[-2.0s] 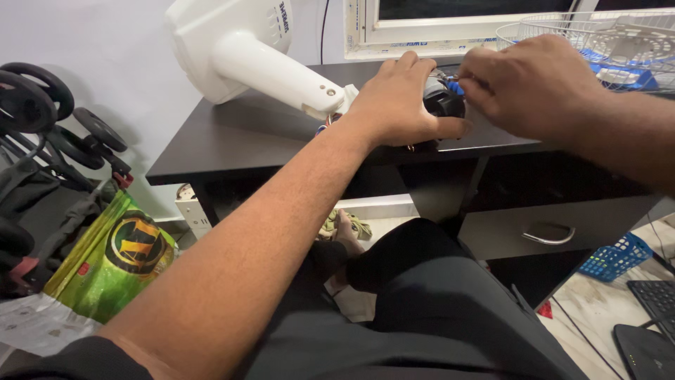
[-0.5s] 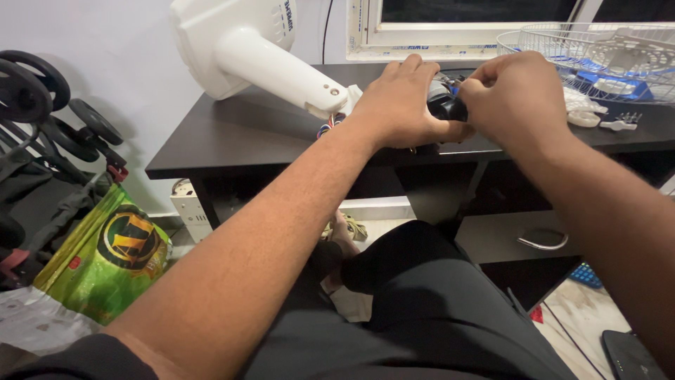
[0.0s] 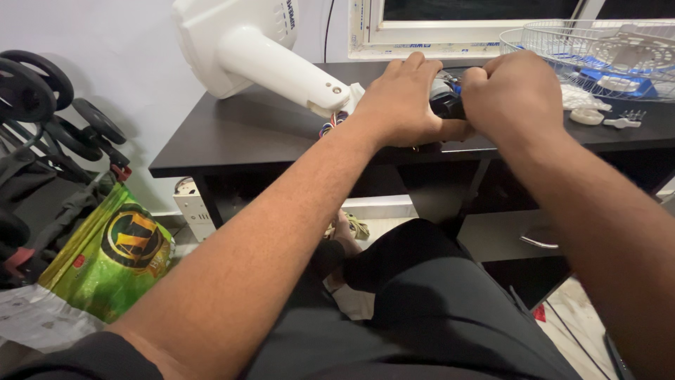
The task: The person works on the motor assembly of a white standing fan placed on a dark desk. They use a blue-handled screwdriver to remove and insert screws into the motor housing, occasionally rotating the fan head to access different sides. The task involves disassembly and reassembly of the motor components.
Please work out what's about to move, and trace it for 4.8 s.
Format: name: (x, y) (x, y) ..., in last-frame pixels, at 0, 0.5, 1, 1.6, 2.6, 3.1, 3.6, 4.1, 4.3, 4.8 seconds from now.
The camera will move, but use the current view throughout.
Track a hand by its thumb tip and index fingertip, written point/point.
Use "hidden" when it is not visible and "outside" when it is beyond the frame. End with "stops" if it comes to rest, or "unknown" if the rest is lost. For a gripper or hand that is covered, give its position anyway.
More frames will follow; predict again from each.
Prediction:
white fan with exposed motor: (438, 99) (438, 107) (438, 108) (437, 108) (437, 101) (437, 101) (437, 105) (438, 105) (439, 106) (425, 110)
right hand: (477, 77)/(475, 96) (481, 82)/(481, 105) (484, 76)/(485, 101) (479, 84)/(480, 107) (516, 75)/(517, 83) (454, 77)/(464, 91) (451, 81)/(463, 94) (453, 82)/(463, 92) (490, 81)/(487, 91) (491, 133)/(500, 127)

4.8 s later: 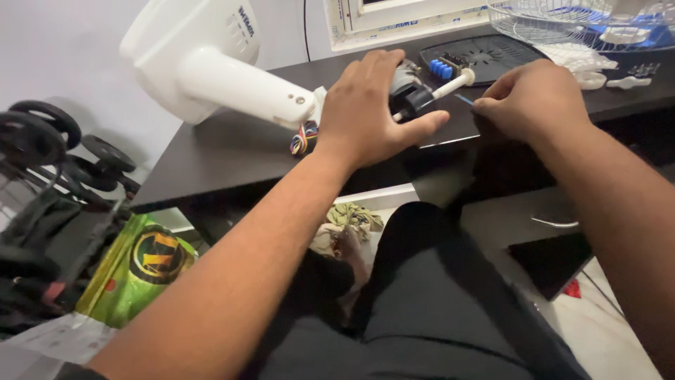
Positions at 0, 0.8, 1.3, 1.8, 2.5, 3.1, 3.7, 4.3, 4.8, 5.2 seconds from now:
thin blue screwdriver: (468, 101) (516, 101) (524, 114) (535, 99) (500, 131) (527, 115) (557, 49) (499, 64) (507, 64) (470, 46)
white fan with exposed motor: (402, 94) (418, 95) (426, 98) (441, 82) (426, 90) (422, 69) (423, 68) (456, 89) (460, 86) (424, 63)
left hand: (441, 120)/(398, 52) (455, 126)/(422, 55) (462, 128)/(425, 60) (481, 113)/(438, 44) (461, 120)/(424, 54) (453, 103)/(422, 33) (459, 98)/(419, 29) (489, 120)/(452, 58) (494, 120)/(457, 53) (459, 101)/(419, 26)
right hand: (478, 108)/(488, 101) (548, 110)/(563, 106) (550, 119)/(563, 115) (557, 101)/(556, 96) (521, 156)/(522, 142) (546, 129)/(545, 120) (573, 52)/(566, 56) (526, 67)/(524, 67) (517, 74)/(520, 73) (471, 55)/(480, 64)

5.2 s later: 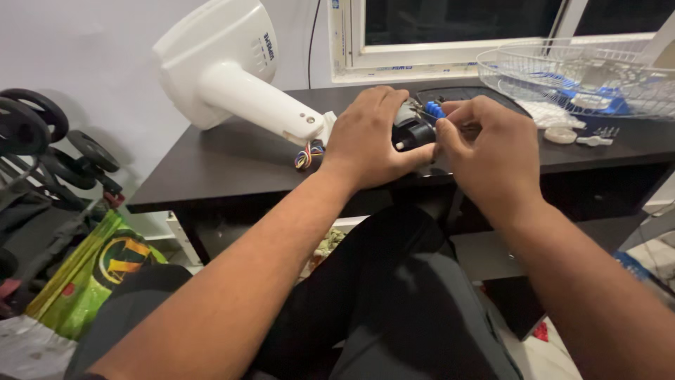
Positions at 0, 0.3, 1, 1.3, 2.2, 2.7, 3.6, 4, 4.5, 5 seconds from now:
thin blue screwdriver: (435, 117) (438, 122) (428, 122) (434, 117) (444, 116) (444, 117) (451, 110) (439, 114) (440, 115) (431, 117)
left hand: (434, 154)/(402, 95) (412, 103)/(406, 116) (419, 91)/(415, 111) (417, 90)/(414, 110) (426, 92)/(420, 112) (427, 92)/(419, 108) (427, 95)/(415, 113) stops
right hand: (439, 121)/(448, 127) (448, 119)/(454, 121) (444, 127)/(445, 132) (449, 116)/(449, 123) (453, 119)/(455, 127) (452, 120)/(454, 128) (459, 119)/(471, 119) (448, 109)/(456, 116) (453, 108)/(445, 127) (437, 111)/(441, 128)

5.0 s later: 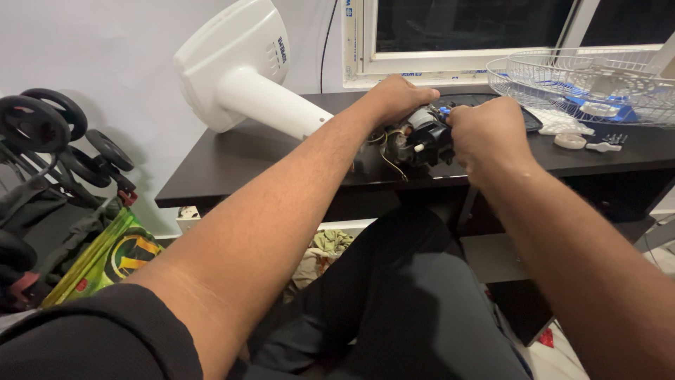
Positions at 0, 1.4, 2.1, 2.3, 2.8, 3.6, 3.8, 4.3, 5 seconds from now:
right hand: (450, 109)/(453, 127) (463, 112)/(462, 122) (456, 110)/(453, 124) (454, 110)/(451, 123) (450, 106)/(459, 110) (459, 104)/(456, 120) (460, 95)/(468, 112) (447, 110)/(449, 116) (457, 111)/(454, 120)

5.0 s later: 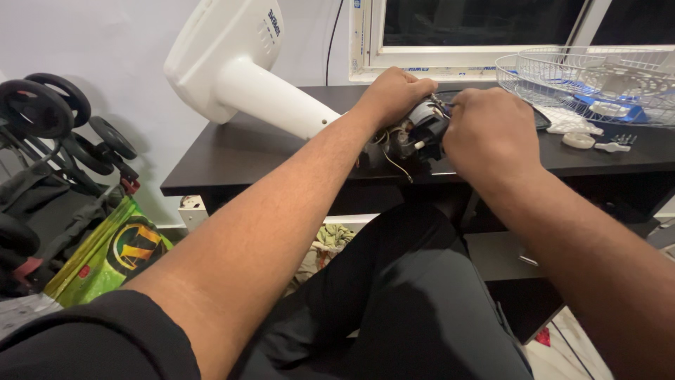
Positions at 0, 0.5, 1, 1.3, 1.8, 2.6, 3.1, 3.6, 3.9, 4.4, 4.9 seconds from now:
right hand: (463, 110)/(459, 120) (452, 100)/(463, 116) (454, 112)/(453, 118) (454, 106)/(457, 106) (447, 104)/(452, 123) (460, 95)/(481, 106) (457, 89)/(474, 103) (455, 110)/(462, 110) (441, 115)/(455, 110) (465, 112)/(477, 97) (476, 101)/(465, 110)

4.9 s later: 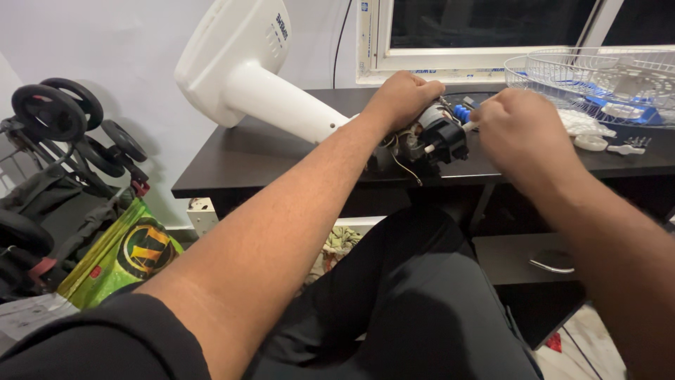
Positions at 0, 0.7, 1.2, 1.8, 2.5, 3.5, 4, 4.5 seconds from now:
left hand: (440, 89)/(432, 111) (448, 85)/(431, 99) (447, 86)/(428, 99) stops
right hand: (486, 101)/(474, 111) (474, 118)/(475, 126) (475, 118)/(475, 128) (476, 118)/(480, 114) (478, 104)/(484, 119) (477, 114)/(473, 129) (471, 117)/(478, 114) (475, 106)/(466, 119)

